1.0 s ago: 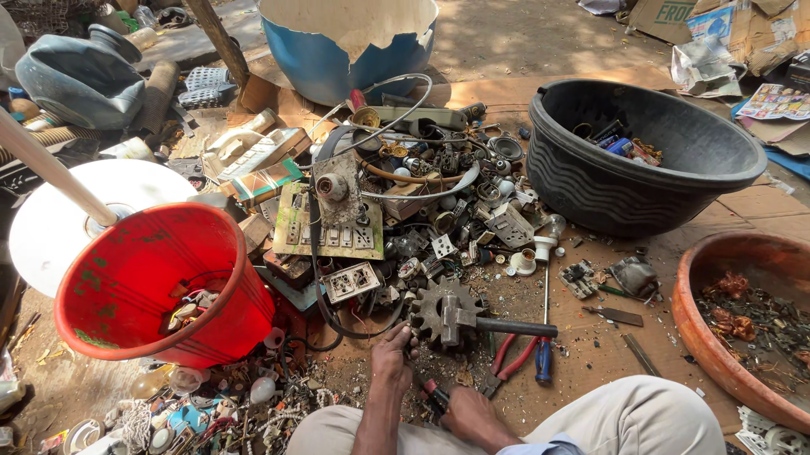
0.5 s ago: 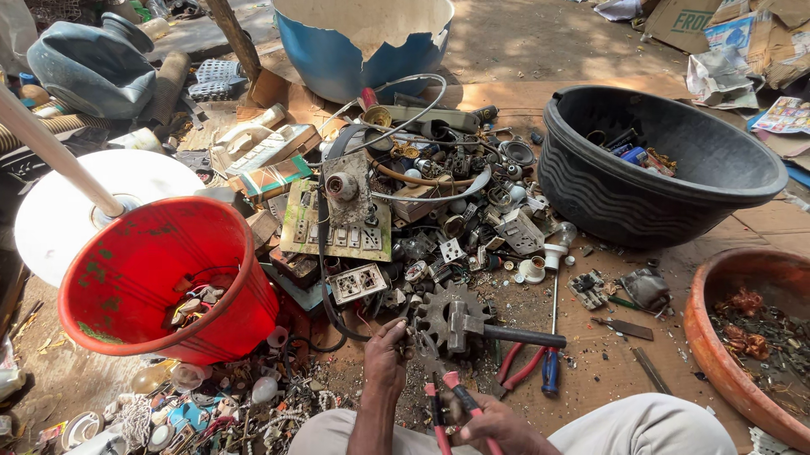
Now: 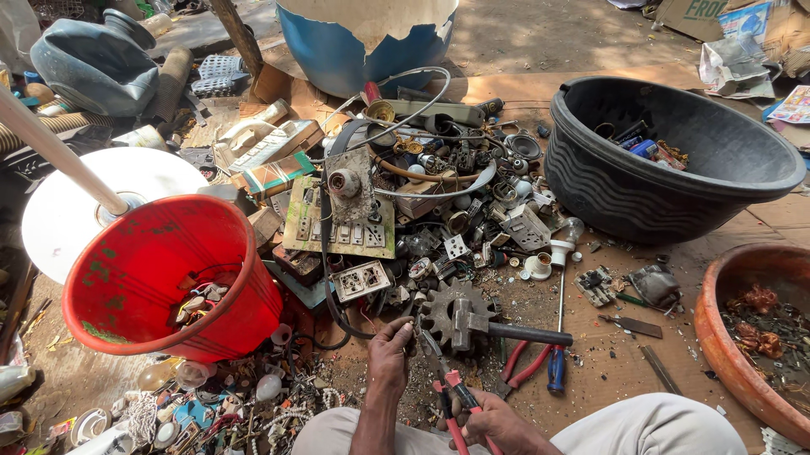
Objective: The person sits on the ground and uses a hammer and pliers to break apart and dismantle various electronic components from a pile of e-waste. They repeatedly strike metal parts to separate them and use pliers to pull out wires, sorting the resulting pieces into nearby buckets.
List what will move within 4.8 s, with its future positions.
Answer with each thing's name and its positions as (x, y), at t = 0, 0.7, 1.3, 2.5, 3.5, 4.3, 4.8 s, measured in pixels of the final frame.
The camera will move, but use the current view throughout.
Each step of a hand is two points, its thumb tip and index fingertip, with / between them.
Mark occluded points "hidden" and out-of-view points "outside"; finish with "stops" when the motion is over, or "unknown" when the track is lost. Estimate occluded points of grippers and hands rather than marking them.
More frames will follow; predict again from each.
pliers with red and black handles: (447, 382) (448, 383) (465, 373) (457, 378) (460, 376) (456, 374) (463, 372)
left hand: (409, 326)/(412, 319) (412, 326)/(420, 326) (418, 325)/(423, 339) (416, 327)/(411, 338) (408, 322)/(424, 333) stops
right hand: (470, 429)/(456, 408) (471, 429)/(451, 402) (491, 410)/(472, 389) (481, 421)/(476, 407) (482, 413)/(468, 396) (482, 416)/(474, 402) (488, 408)/(471, 390)

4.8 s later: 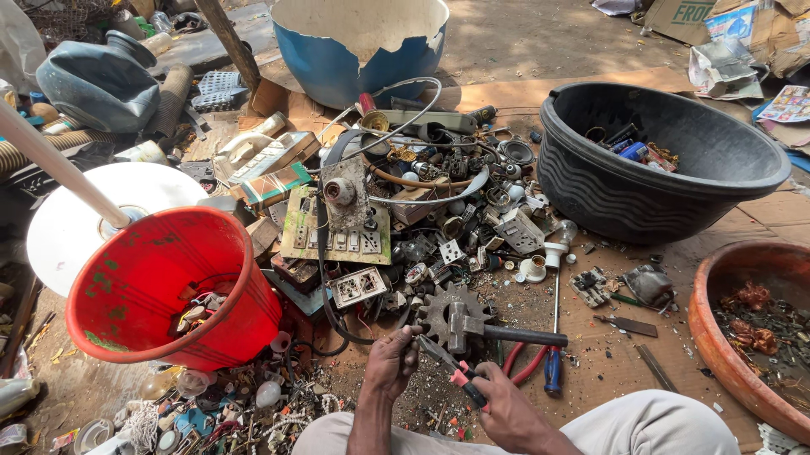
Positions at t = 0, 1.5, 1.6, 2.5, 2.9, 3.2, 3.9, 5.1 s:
pliers with red and black handles: (458, 373) (455, 373) (454, 373) (456, 374) (452, 375) (454, 373) (453, 372) (464, 397)
small electrical component with metal contacts: (413, 339) (412, 337) (410, 338) (413, 337) (409, 338) (414, 337) (409, 339) (383, 360)
left hand: (406, 328)/(418, 332) (407, 328)/(405, 336) (407, 329)/(402, 335) (406, 326)/(415, 329) (406, 326)/(408, 342) (409, 324)/(416, 330) (404, 323)/(407, 337) (357, 329)/(378, 332)
right hand: (484, 408)/(466, 390) (478, 412)/(470, 392) (484, 407)/(473, 389) (478, 415)/(469, 392) (482, 401)/(470, 388) (476, 417)/(468, 402) (482, 405)/(471, 385) (487, 422)/(491, 427)

